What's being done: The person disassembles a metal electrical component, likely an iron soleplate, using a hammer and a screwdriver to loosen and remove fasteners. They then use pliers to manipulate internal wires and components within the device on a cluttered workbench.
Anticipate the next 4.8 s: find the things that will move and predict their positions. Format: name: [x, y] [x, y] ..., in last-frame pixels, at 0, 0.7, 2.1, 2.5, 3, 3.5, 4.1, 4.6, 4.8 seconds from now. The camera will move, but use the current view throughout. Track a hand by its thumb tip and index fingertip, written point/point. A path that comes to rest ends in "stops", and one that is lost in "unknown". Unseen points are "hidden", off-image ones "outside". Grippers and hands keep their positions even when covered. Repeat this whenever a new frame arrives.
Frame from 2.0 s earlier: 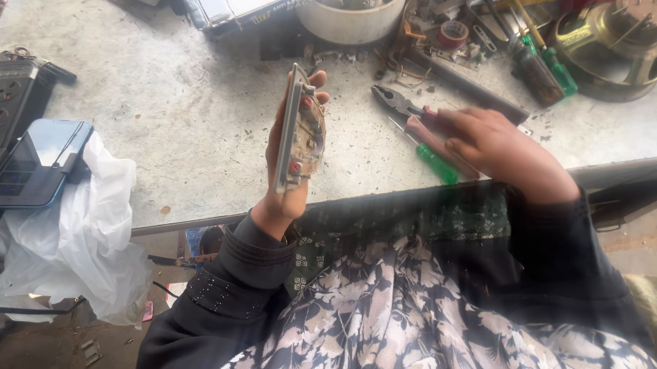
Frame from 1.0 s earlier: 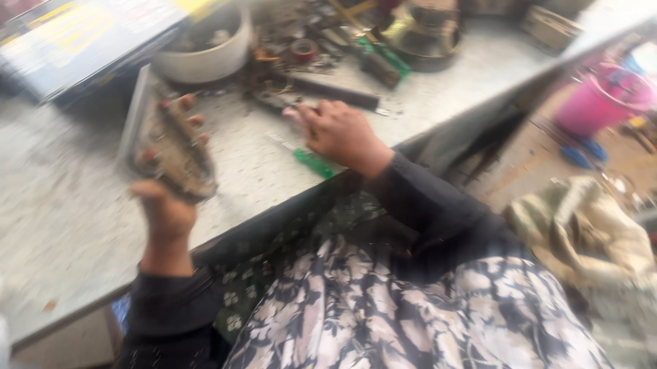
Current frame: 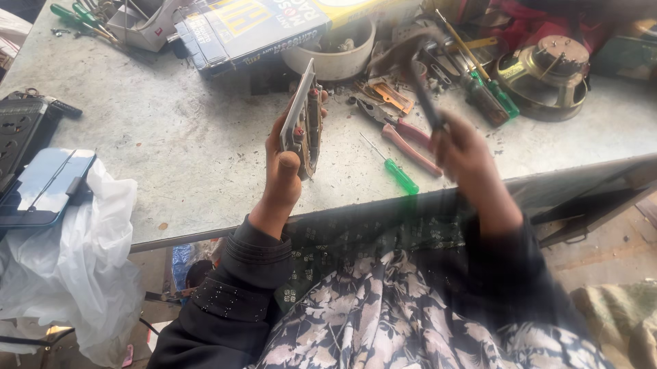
metal iron soleplate: [305, 121] [299, 124] [326, 176] [357, 242] [357, 229] [306, 164] [312, 165] stops
claw hammer: [427, 100] [556, 178] [383, 197] [377, 199] [393, 188] [397, 183] [386, 175] [396, 158] [372, 180]
left hand: [285, 163]/[307, 90] [279, 164]/[305, 95] [288, 125]/[283, 106] [337, 155]/[336, 132] [342, 262]/[333, 227] [285, 172]/[274, 154] [309, 197]/[286, 157] stops
right hand: [437, 136]/[437, 108] [456, 221]/[457, 190] [409, 236]/[405, 197] [399, 235]/[390, 197] [412, 228]/[409, 188] [414, 220]/[412, 186] [419, 200]/[397, 173] [413, 188]/[396, 161] [404, 204]/[382, 177]

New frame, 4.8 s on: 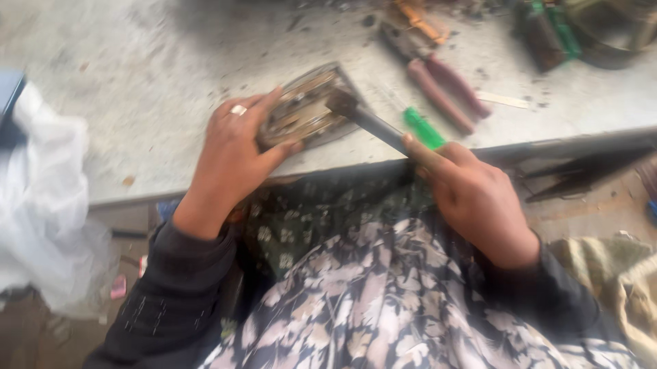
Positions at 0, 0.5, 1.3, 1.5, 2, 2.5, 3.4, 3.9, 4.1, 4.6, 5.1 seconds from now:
claw hammer: [392, 137] [475, 75] stops
large dark-handled screwdriver: [536, 33] [536, 33] [536, 26] [539, 38] [560, 98] [466, 181] outside [196, 7] [207, 13] [184, 17] outside
left hand: [300, 149]/[276, 89] [301, 150]/[285, 103] [297, 146]/[287, 100] [297, 152]/[285, 105] [294, 157]/[283, 108] [324, 167]/[305, 95] outside outside outside outside outside/[162, 19]
right hand: [431, 174]/[410, 137] [495, 103]/[495, 72] [541, 63]/[572, 36] [539, 73]/[578, 44] [570, 144]/[599, 96] [508, 218]/[504, 178] [370, 158]/[366, 145] [360, 156]/[356, 143] [359, 154]/[355, 141] [361, 159]/[356, 142] [362, 162]/[359, 144]

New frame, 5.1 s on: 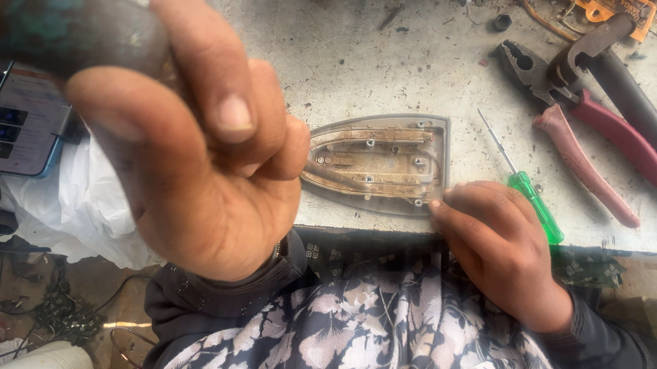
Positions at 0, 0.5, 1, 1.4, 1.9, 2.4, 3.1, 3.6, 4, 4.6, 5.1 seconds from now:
claw hammer: [626, 94] [626, 94] [626, 94] [626, 94] [626, 94] [619, 112] hidden hidden hidden hidden [629, 135]
large dark-handled screwdriver: [133, 46] [174, 48] [292, 70] [448, 109] [542, 86] [603, 85] [572, 57] [621, 146] [627, 148] [356, 90] [17, 165]
left hand: [89, 123]/[215, 114] [165, 123]/[171, 34] [304, 134]/[295, 43] [474, 211]/[478, 81] [547, 158]/[579, 6] [604, 165]/outside [578, 130]/outside [633, 206]/outside [635, 201]/outside [420, 115]/[441, 81] [47, 203]/[99, 132]
right hand: [439, 223]/[440, 204] [441, 221]/[438, 204] [436, 218]/[434, 204] [436, 214]/[439, 199] [625, 157]/[648, 127] [641, 130]/[639, 106] unknown

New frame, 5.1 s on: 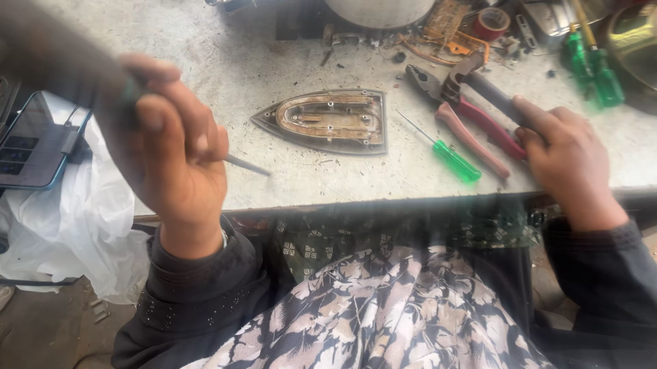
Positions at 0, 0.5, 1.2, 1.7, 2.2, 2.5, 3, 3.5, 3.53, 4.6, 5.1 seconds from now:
metal iron soleplate: [328, 121] [325, 115] [342, 116] [330, 126] [335, 139] stops
claw hammer: [518, 115] [532, 116] stops
large dark-handled screwdriver: [128, 97] [113, 138] [114, 150] [113, 172] [120, 146] [136, 133] [186, 134] [236, 148] [237, 145] [241, 80] [289, 26]
left hand: [147, 116]/[168, 88] [103, 153]/[138, 121] [89, 170]/[126, 134] [71, 195]/[129, 193] [76, 179]/[102, 118] [115, 169]/[100, 106] [196, 169]/[167, 88] [264, 184]/[230, 89] [266, 182]/[232, 88] [232, 123]/[271, 26] [281, 43]/[315, 21]
right hand: [520, 135]/[517, 105] [385, 163]/[377, 135] [383, 192]/[369, 176] [377, 197]/[369, 180] [379, 190]/[368, 173] [383, 191]/[371, 177] [384, 190]/[374, 177] [385, 189]/[373, 177] [385, 189]/[373, 177] [385, 193]/[373, 180] [380, 193]/[368, 180]

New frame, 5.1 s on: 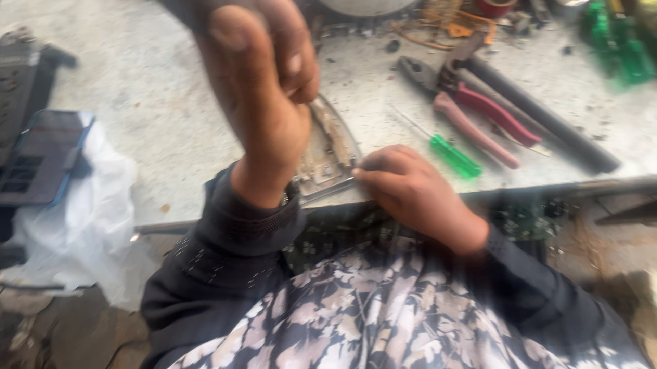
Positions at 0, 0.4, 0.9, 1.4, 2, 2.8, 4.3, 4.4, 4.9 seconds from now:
claw hammer: [531, 106] [531, 106] [531, 106] [531, 106] [531, 106] [531, 106] [596, 43] outside hidden
large dark-handled screwdriver: [241, 26] [190, 7] [259, 55] [247, 34] [151, 85] [183, 67] outside outside outside
left hand: [229, 43]/[274, 19] [153, 42]/outside [307, 63]/[289, 29] [279, 51]/[255, 11] [97, 112]/[148, 52] [158, 98]/[209, 36] outside outside outside
right hand: [370, 188]/[356, 175] [370, 188]/[358, 173] [508, 109]/[509, 91] [491, 129]/[485, 116] [378, 183]/[370, 166] [376, 184]/[363, 166] [567, 59]/[576, 37] outside [624, 33]/outside

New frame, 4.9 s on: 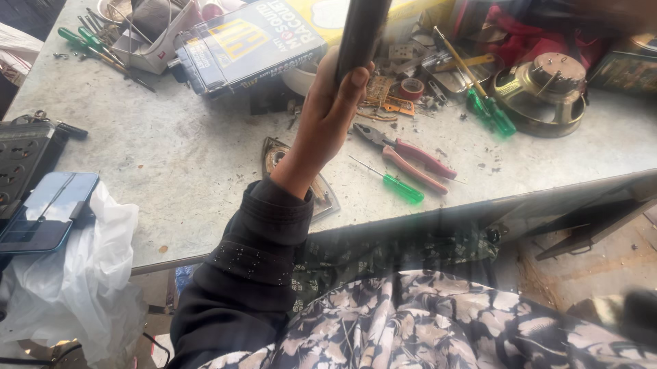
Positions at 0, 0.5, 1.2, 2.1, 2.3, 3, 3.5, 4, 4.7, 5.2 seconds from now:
metal iron soleplate: [304, 180] [304, 180] [304, 180] [304, 180] [304, 180] [304, 180] [295, 181] [290, 179] [286, 173] [277, 169]
claw hammer: hidden hidden [477, 97] [443, 144] stops
large dark-handled screwdriver: [354, 59] [355, 67] [204, 88] [290, 180] [318, 190] [420, 225] [396, 240] [374, 245] [367, 239] [367, 238]
left hand: [356, 74]/[364, 46] [352, 75]/[368, 60] [185, 107]/[224, 86] [297, 185]/[301, 165] [324, 196]/[333, 183] [278, 158]/[279, 138] [291, 138]/[281, 133] [291, 134]/[277, 138] [275, 110]/[276, 142] [243, 103]/[236, 99]
right hand: [465, 96]/[457, 61] [426, 141]/[417, 102] [470, 126]/[467, 93] [384, 206]/[371, 177] [357, 226]/[343, 180] [446, 273]/[431, 220] [435, 281]/[408, 239] [399, 290]/[381, 244] [385, 281]/[369, 234] [384, 278]/[370, 232]

